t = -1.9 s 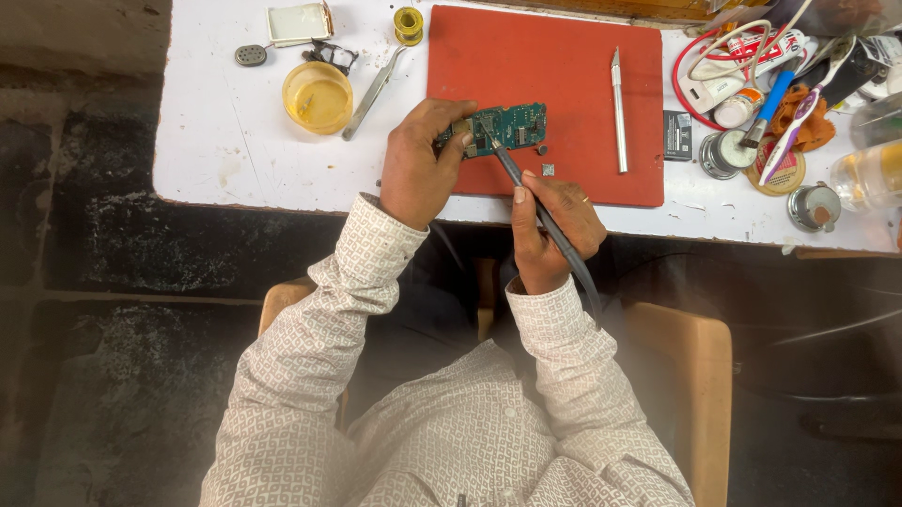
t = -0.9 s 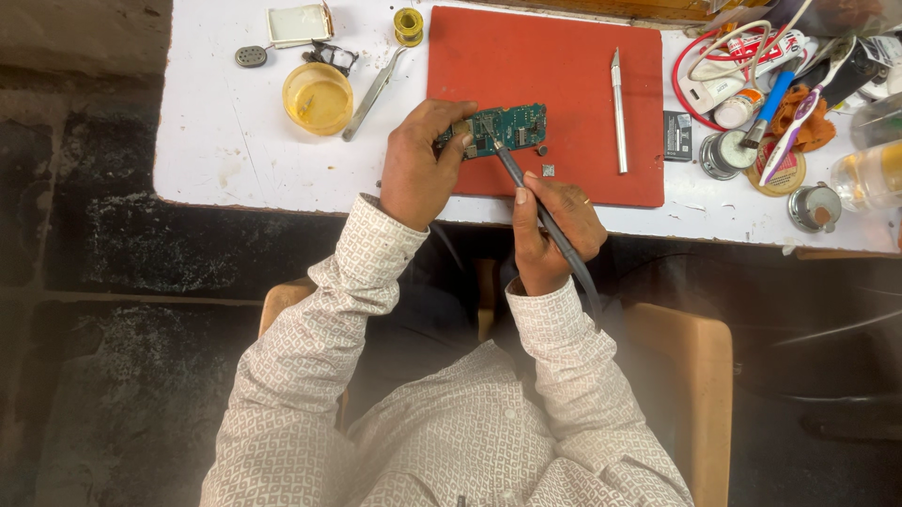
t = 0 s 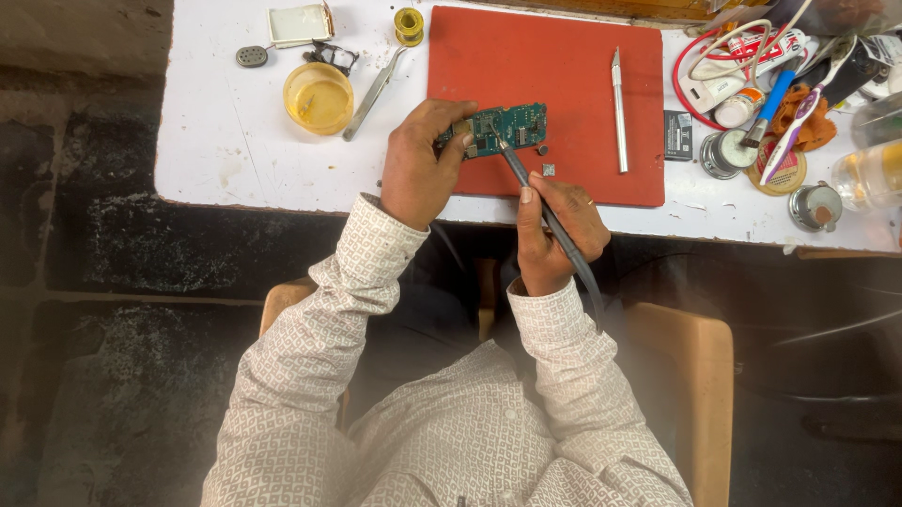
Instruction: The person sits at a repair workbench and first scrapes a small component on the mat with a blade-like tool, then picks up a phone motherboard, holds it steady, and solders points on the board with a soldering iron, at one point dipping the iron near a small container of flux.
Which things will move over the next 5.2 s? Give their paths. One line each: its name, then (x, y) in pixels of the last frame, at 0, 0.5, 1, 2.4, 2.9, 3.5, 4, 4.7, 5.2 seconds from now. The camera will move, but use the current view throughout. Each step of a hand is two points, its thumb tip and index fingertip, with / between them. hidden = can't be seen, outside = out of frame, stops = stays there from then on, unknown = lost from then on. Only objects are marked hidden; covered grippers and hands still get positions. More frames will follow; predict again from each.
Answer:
grey soldering iron: (543, 206) (545, 210) (542, 208) (618, 189) (622, 193) (624, 183) (623, 183) (608, 191) (418, 229)
yellow solder wire spool: (407, 27) (407, 27) (407, 27) (407, 27) (407, 27) (407, 15) (415, 63) (407, 88) (391, 80)
metal tweezers: (372, 93) (372, 93) (372, 93) (372, 93) hidden hidden hidden hidden (386, 212)
left hand: (466, 135)/(473, 105) (467, 136)/(473, 106) (467, 136)/(473, 105) (461, 134)/(468, 106) (415, 73)/(407, 38) (412, 5)/outside (425, 64)/(408, 33) (417, 95)/(406, 72) (400, 83)/(382, 52)
right hand: (530, 183)/(536, 174) (531, 187)/(536, 179) (527, 186)/(532, 178) (639, 185)/(617, 178) (653, 181)/(620, 193) (659, 191)/(637, 178) (648, 190)/(628, 191) (626, 186)/(604, 182) (391, 235)/(397, 230)

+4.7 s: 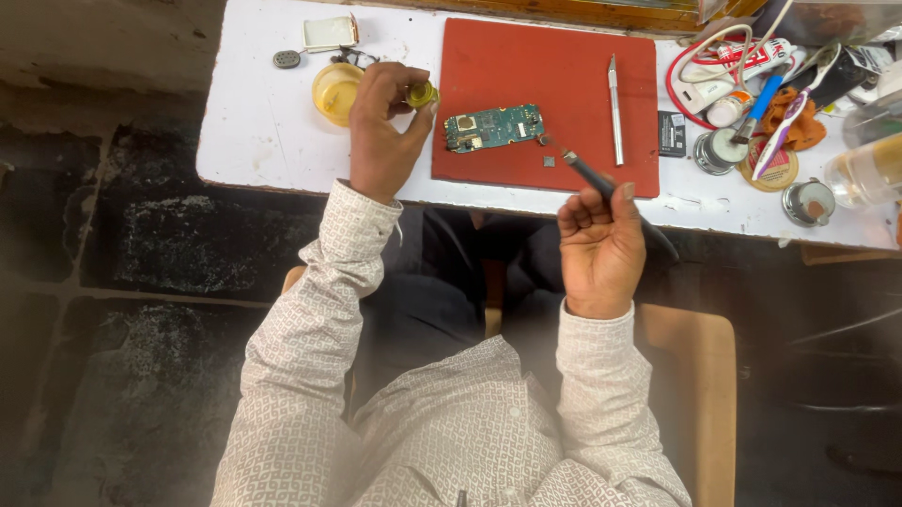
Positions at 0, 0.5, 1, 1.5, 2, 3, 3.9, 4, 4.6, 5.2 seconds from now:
grey soldering iron: (613, 194) (427, 226) (441, 208) (415, 165) (551, 173) (576, 183) (550, 119) (570, 118) (580, 172) (577, 178)
yellow solder wire spool: (420, 94) (405, 85) (372, 73) (312, 52) (396, 91) (450, 142) (388, 106) (393, 105) (445, 150) (447, 151)
metal tweezers: hidden (395, 203) (393, 176) (384, 125) (366, 54) stops
left hand: (430, 104)/(420, 82) (414, 92)/(398, 63) (380, 73)/(366, 51) (321, 63)/(294, 32) (418, 98)/(408, 64) (462, 157)/(473, 132) (413, 120)/(411, 88) (416, 121)/(415, 89) (444, 172)/(470, 143) (448, 172)/(472, 143)
right hand: (631, 189)/(609, 186) (401, 232)/(406, 225) (424, 213)/(417, 205) (396, 165)/(401, 134) (576, 193)/(547, 154) (601, 178)/(573, 166) (517, 102)/(517, 91) (572, 106)/(553, 98) (604, 162)/(574, 155) (602, 169)/(572, 161)

